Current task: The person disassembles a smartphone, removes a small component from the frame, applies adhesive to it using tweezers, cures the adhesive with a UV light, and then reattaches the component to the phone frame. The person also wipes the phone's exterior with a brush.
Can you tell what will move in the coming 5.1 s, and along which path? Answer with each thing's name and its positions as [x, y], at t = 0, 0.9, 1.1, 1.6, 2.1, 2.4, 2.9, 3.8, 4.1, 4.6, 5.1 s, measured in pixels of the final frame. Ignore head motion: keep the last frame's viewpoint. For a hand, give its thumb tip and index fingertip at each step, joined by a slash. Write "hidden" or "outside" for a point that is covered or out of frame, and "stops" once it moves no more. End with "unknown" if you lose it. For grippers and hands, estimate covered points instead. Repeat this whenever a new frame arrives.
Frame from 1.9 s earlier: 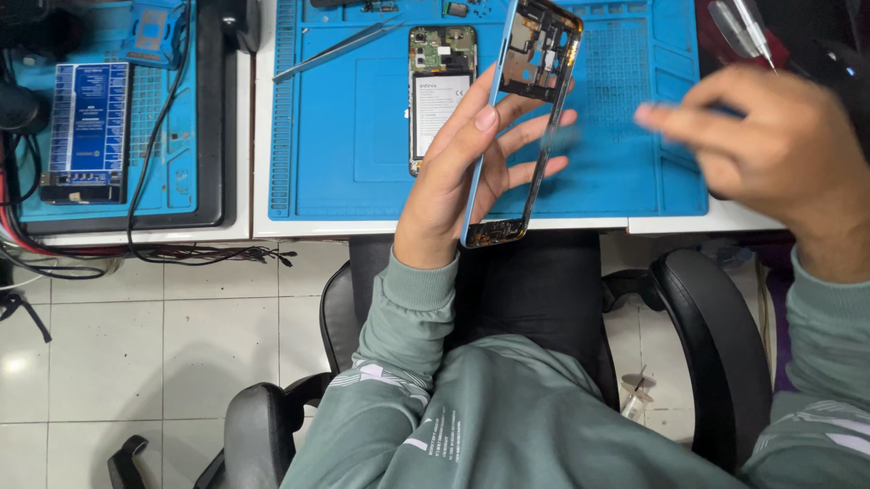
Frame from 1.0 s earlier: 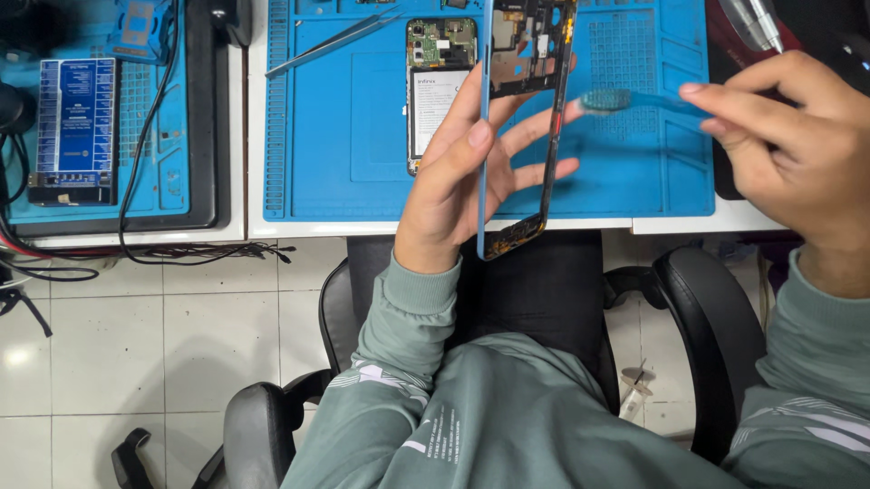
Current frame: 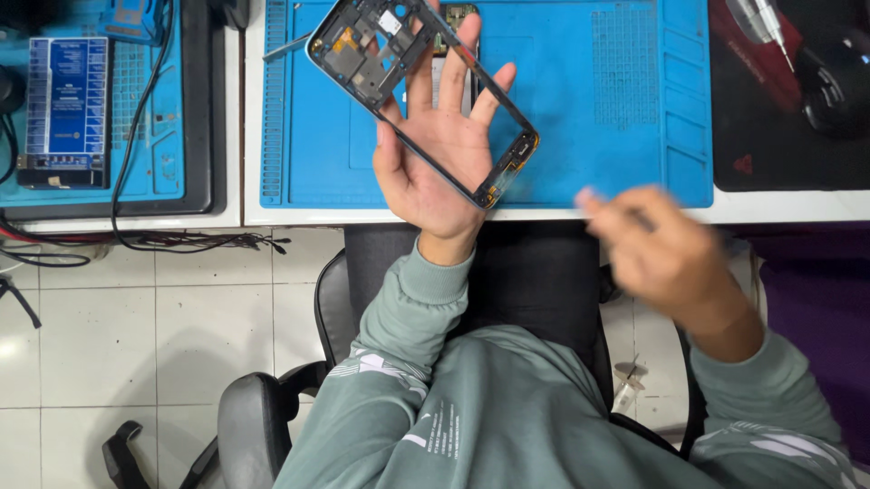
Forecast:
blue-edged phone midframe: [421, 92] [503, 114] [540, 122] [668, 83] [563, 144] [525, 135] [518, 132] [518, 132] [518, 132] [518, 132] [514, 113]
blue toothbrush: [582, 206] [702, 75] stops
opened phone body with battery: [449, 79] [449, 79] [449, 79] [449, 79] [423, 86] [374, 95] [363, 107] [378, 112] [384, 114] [365, 101] [353, 87]
metal tweezers: [299, 45] [299, 45] [299, 45] [299, 45] [299, 45] [299, 45] [299, 45] [489, 25] [562, 34] [559, 28] [585, 20]
left hand: [376, 124]/[379, 47] [503, 146]/[405, 52] [546, 159]/[432, 65] [507, 120]/[430, 41] [436, 129]/[387, 24] [394, 137]/[339, 32] [288, 54]/[282, 23] [442, 54]/outside [410, 87]/outside [403, 76]/[378, 9] [481, 118]/[490, 87]
right hand: [620, 216]/[581, 194] [648, 155]/[723, 26] [600, 206]/[654, 33] [690, 170]/[747, 15] [601, 198]/[610, 78] [558, 187]/[566, 80] [607, 471]/[578, 450] [527, 41]/[521, 20] [547, 86]/[561, 57] [559, 59]/[562, 71] [537, 68]/[553, 53]

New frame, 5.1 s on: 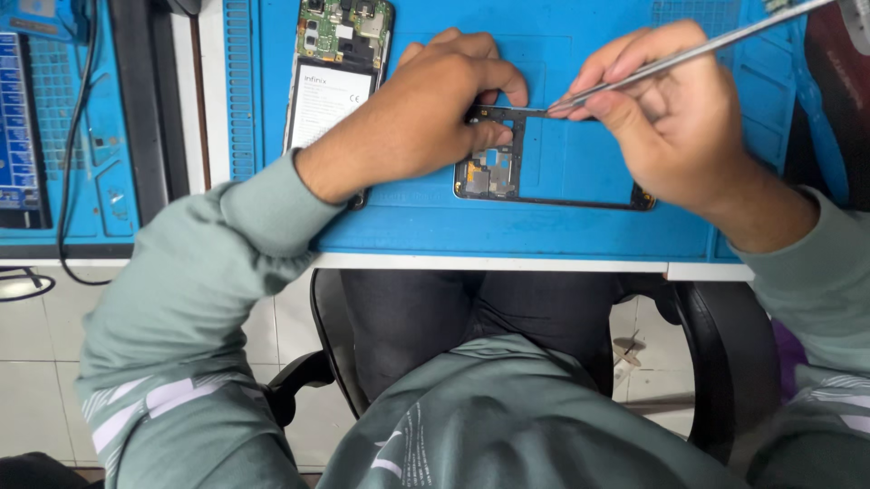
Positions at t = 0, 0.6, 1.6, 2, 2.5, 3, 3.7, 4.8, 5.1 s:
blue-edged phone midframe: [555, 158] [551, 156] [553, 159] [557, 160] [557, 165] [568, 173] stops
metal tweezers: [687, 57] [683, 84] [662, 56] [641, 57] [655, 58] [664, 25] [863, 50] [778, 132] [720, 124]
tiny thin phone button strip: hidden hidden hidden [524, 115] [521, 118] [562, 86] [599, 147] [580, 212] [618, 153]
left hand: [506, 146]/[522, 104] [506, 143]/[520, 111] [507, 143]/[518, 114] [508, 144]/[516, 115] [508, 149]/[519, 118] [529, 134]/[545, 85] [577, 154]/[580, 136] [544, 212]/[530, 205] [581, 178]/[551, 180]
right hand: [594, 95]/[621, 76] [576, 110]/[595, 88] [576, 96]/[593, 74] [581, 95]/[600, 68] [574, 105]/[594, 83] [654, 30]/[656, 22] [741, 91]/[735, 52] [709, 183]/[717, 140] [678, 135]/[730, 78]

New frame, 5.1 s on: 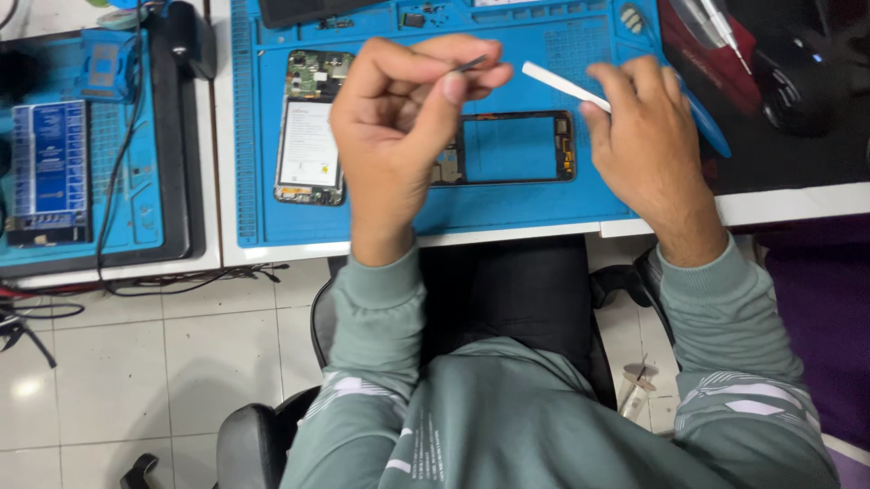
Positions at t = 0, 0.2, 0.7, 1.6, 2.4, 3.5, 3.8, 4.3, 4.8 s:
blue-edged phone midframe: [495, 148] [499, 147] [492, 108] [492, 108] [492, 108] [492, 108] [492, 108] [492, 108] [449, 64]
blue toothbrush: [682, 90] [682, 90] [682, 90] [610, 142] [683, 53] [607, 48] stops
tiny thin phone button strip: [469, 65] [500, 86] [526, 144] [497, 114] [507, 148] [546, 206] [548, 207] [414, 145] [456, 146]
left hand: [452, 83]/[439, 91] [483, 100]/[473, 106] [506, 148]/[504, 143] [499, 128]/[488, 126] [490, 160]/[482, 151] [526, 199]/[522, 184] [528, 202]/[520, 190] [406, 148]/[392, 150] [449, 151]/[445, 142]
right hand: [571, 115]/[591, 70] [530, 194]/[534, 108] [676, 104]/[698, 67] [608, 154]/[598, 140] [705, 117]/[695, 98] [558, 218]/[564, 201] [559, 215]/[568, 201] [536, 182]/[546, 61] [487, 107]/[466, 17]

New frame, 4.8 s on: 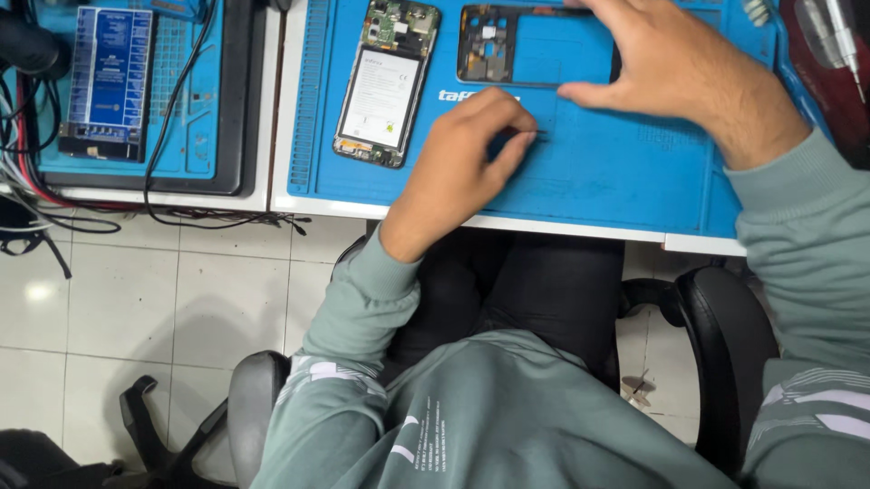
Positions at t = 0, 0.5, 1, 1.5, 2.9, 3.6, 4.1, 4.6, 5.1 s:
metal tweezers: [678, 87] [670, 84] [724, 61] [723, 60] [718, 57] [747, 29] [776, 38] [782, 49] [788, 105]
left hand: [530, 136]/[528, 125] [516, 145]/[517, 132] [480, 112]/[458, 67] [420, 118]/[332, 50] [378, 110]/[358, 78] [361, 75]/[338, 67] outside outside outside
right hand: [566, 99]/outside [661, 95]/[674, 38] [713, 69]/[732, 36] [717, 71]/[730, 40] [715, 71]/[731, 38] [743, 45]/[761, 18] [763, 52]/[784, 24] [765, 68]/[781, 27] [770, 63]/[803, 23]

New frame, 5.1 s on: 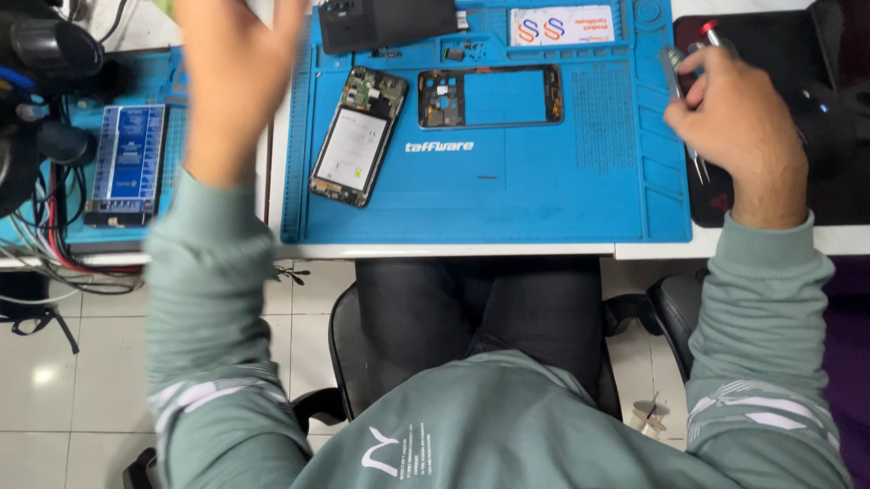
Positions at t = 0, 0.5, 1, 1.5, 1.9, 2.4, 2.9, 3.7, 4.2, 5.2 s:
metal tweezers: [687, 125] [679, 134] [679, 134] [679, 134] [683, 92] [567, 237] hidden hidden hidden [691, 102]
black adhesive syringe: hidden [507, 207] [480, 193] [412, 157] [394, 88] [575, 168] [584, 209] [587, 213] [586, 214] [537, 174]
small black syringe cap: hidden [539, 192] [550, 165] [585, 86] stops
left hand: [351, 34]/[326, 7] [533, 219]/[530, 194] [495, 201]/[493, 180] [414, 160]/[412, 135] [391, 103]/[382, 60] [567, 181]/[581, 131] [574, 227]/[595, 180] [579, 234]/[601, 188] [577, 234]/[598, 187] [578, 179]/[570, 183]
right hand: [673, 98]/[690, 66] [545, 181]/[560, 197] [551, 174]/[550, 154] [617, 77]/[634, 66] [688, 104]/[694, 84] [565, 257]/[561, 230] [563, 262]/[557, 241] [563, 267]/[563, 249] [563, 268]/[563, 249] [769, 106]/[740, 104]

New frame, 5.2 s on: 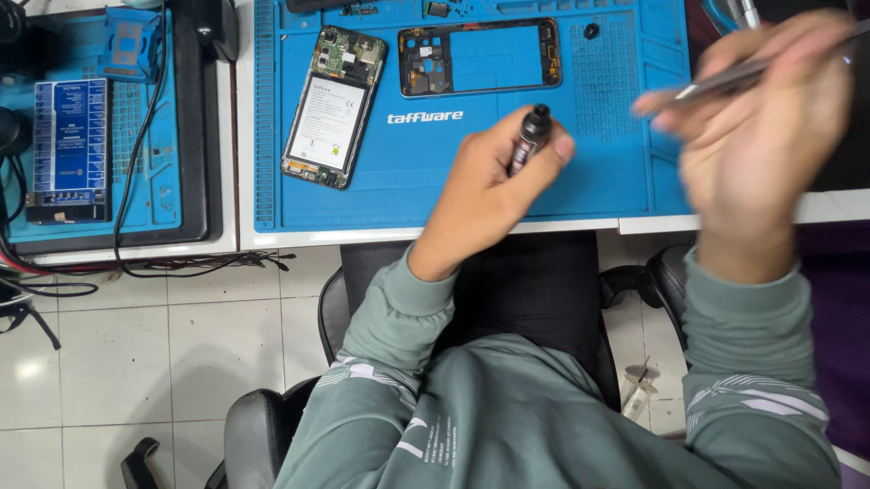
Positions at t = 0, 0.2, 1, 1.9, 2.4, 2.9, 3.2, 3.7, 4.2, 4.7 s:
metal tweezers: [768, 65] [797, 45] [730, 127] [714, 73] [694, 39] [683, 41] [661, 54] [668, 70] [681, 86] [671, 95]
tiny thin phone button strip: [472, 149] [472, 149] [472, 149] [472, 149] [472, 149] [472, 149] [472, 153] [495, 101] [537, 116] [536, 120]
black adhesive syringe: [529, 141] [553, 146] [557, 164] [367, 65] [323, 58] [293, 52] stops
left hand: [576, 147]/[567, 152] [570, 157]/[569, 133] [575, 184]/[584, 141] [400, 94]/[365, 57] unknown
right hand: [803, 49]/[767, 48] [795, 48]/[803, 30] [676, 134]/[727, 108] [695, 77]/[713, 58] [672, 55]/[685, 34] [651, 63]/[666, 46] [632, 74]/[646, 59] [629, 87]/[652, 72] [624, 97]/[657, 83] [622, 105]/[652, 91]

